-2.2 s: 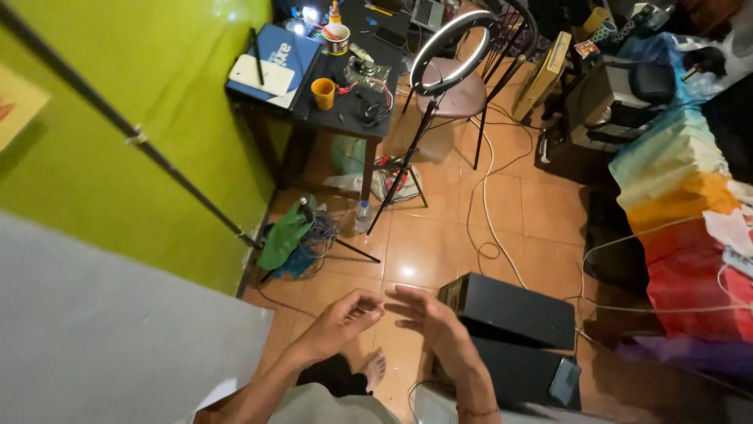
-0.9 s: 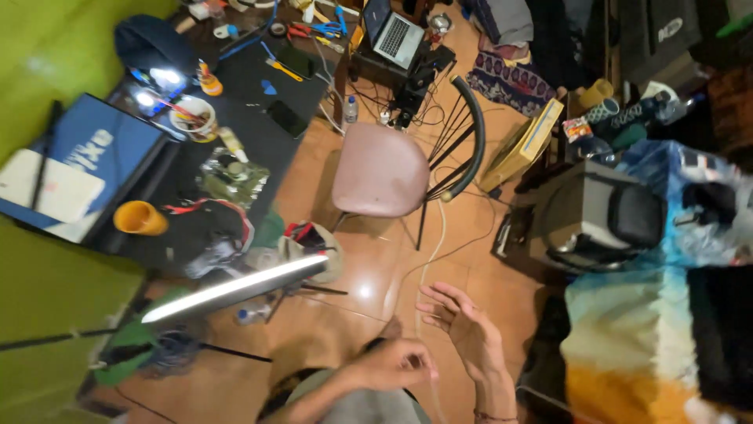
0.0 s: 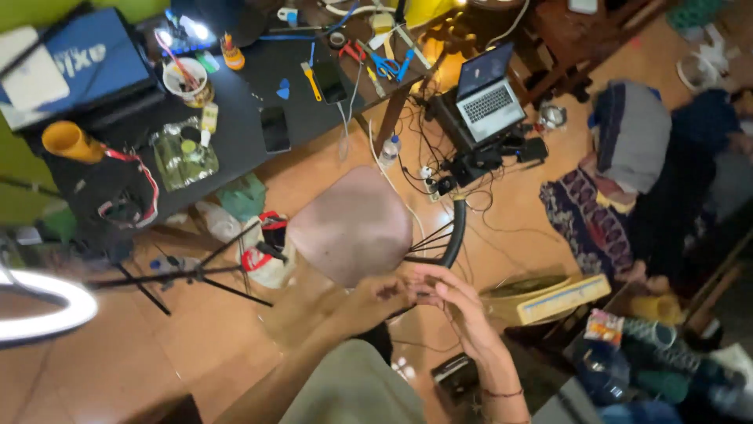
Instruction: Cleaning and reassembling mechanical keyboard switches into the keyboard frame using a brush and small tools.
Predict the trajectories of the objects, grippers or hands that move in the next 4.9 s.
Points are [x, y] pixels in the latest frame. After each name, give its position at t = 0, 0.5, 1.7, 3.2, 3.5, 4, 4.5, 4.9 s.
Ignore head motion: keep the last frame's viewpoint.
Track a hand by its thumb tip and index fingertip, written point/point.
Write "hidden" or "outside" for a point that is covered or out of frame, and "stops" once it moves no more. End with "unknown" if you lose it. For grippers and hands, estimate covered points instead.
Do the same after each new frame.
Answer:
left hand: [414, 297]/[402, 307] [564, 198]/[556, 209] outside/[665, 8] outside outside outside outside outside
right hand: [435, 286]/[414, 272] [512, 176]/[479, 187] outside/[642, 11] outside outside outside outside outside

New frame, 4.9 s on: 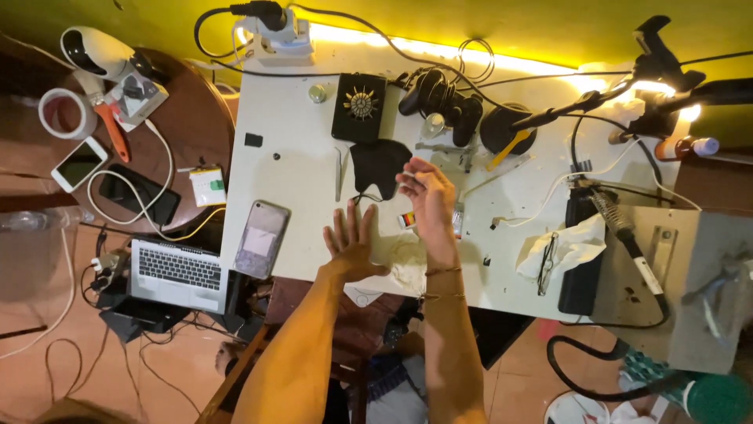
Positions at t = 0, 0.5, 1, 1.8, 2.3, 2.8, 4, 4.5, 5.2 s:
black box with silver emblem: [359, 107] [359, 107] [359, 107] [359, 107] [359, 107] [359, 107] [338, 132] [333, 147] [330, 146]
black face mask: [379, 166] [376, 165] [378, 172] [375, 182] stops
right hand: [419, 172]/[413, 161] [378, 187]/[381, 182] [389, 191]/[388, 186] [541, 206]/[577, 196] [521, 202]/[537, 193] [481, 198]/[483, 190] [345, 173]/[348, 133] [347, 173]/[343, 149] [371, 132]/[413, 91]

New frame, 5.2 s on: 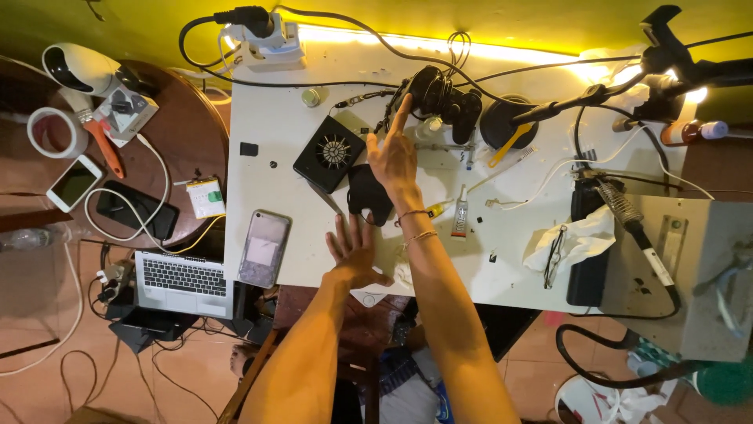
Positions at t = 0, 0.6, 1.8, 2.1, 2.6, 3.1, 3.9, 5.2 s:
small black keycap: hidden [415, 194] [411, 206] [389, 220] [376, 268] [427, 334] outside outside
left hand: [390, 284]/[368, 216] [387, 283]/[366, 214] [387, 282]/[363, 212] [389, 282]/[363, 212] [386, 262]/[368, 208] [321, 311]/[322, 290] outside outside
right hand: [368, 137]/[410, 93] [409, 196]/[411, 171] [421, 209]/[409, 197] [397, 221]/[384, 213] [379, 275]/[375, 259] [427, 343]/[425, 323] outside outside

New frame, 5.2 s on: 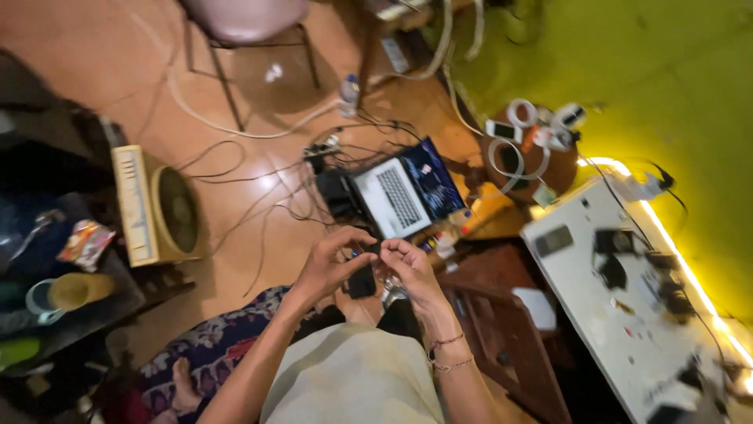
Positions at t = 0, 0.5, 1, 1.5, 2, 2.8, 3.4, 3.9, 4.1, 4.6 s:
small black keycap: [381, 245] [262, 192] outside outside outside outside outside outside outside outside
left hand: [373, 255]/[374, 238] [260, 195]/[249, 177] outside outside outside outside outside outside outside outside
right hand: [383, 250]/[379, 249] [279, 195]/[268, 201] outside outside outside outside outside outside outside outside

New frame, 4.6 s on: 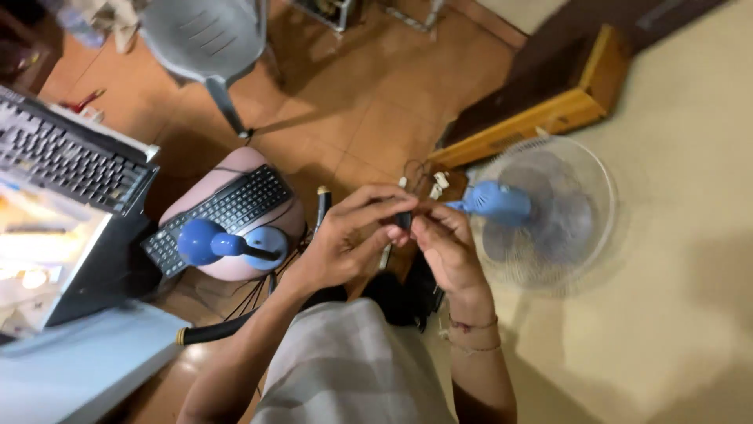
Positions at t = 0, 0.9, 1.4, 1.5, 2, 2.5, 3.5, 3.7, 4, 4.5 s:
small black keycap: [404, 220] outside outside outside outside outside outside outside outside outside
left hand: [396, 232]/[412, 202] outside outside outside outside outside outside outside outside outside
right hand: [414, 223]/[401, 215] outside outside outside outside outside outside outside outside outside

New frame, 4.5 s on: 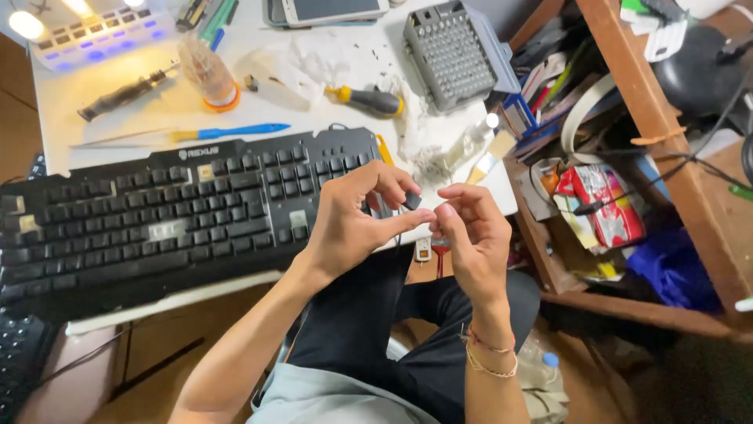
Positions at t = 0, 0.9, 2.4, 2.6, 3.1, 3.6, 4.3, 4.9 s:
small black keycap: [412, 200] [444, 183] [472, 174] [471, 170] [481, 177] [484, 183] [471, 169] [415, 175]
small clear spray bottle: [469, 144] [490, 191] [488, 229] [491, 226] [489, 228] [498, 213] [518, 176] [469, 141]
left hand: [428, 212]/[402, 202] [450, 198]/[448, 167] [473, 185]/[475, 163] [472, 183]/[468, 153] [484, 189]/[487, 167] [483, 195]/[487, 172] [475, 185]/[477, 159] [422, 191]/[418, 164]
right hand: [446, 205]/[445, 192] [486, 178]/[516, 121] [493, 227]/[490, 171] [496, 224]/[496, 171] [491, 222]/[502, 173] [484, 198]/[502, 174] [503, 176]/[550, 133] [460, 153]/[517, 114]

